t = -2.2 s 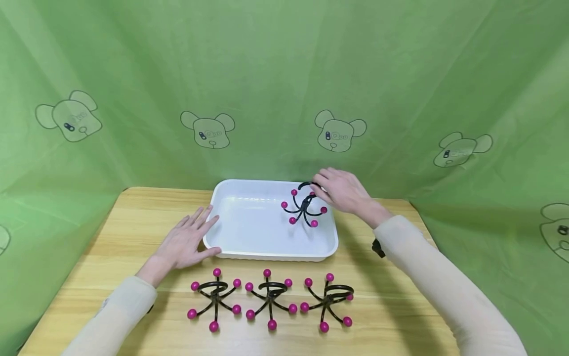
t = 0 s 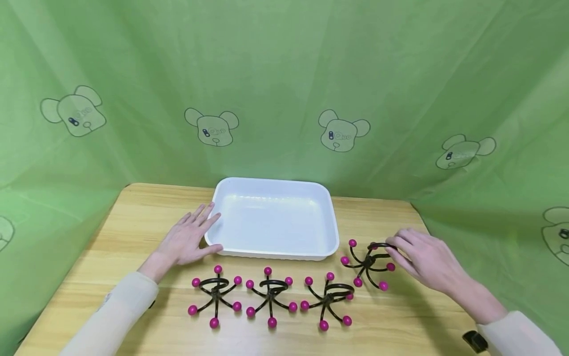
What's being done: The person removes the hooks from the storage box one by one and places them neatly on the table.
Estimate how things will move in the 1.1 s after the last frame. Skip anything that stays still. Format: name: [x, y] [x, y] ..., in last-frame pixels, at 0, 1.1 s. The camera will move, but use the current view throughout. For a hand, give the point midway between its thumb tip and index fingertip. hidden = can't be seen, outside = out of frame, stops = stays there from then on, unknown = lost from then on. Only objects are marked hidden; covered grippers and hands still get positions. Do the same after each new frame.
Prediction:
black hook with pink ball tips: [368, 263] [378, 297]
right hand: [400, 246] [412, 283]

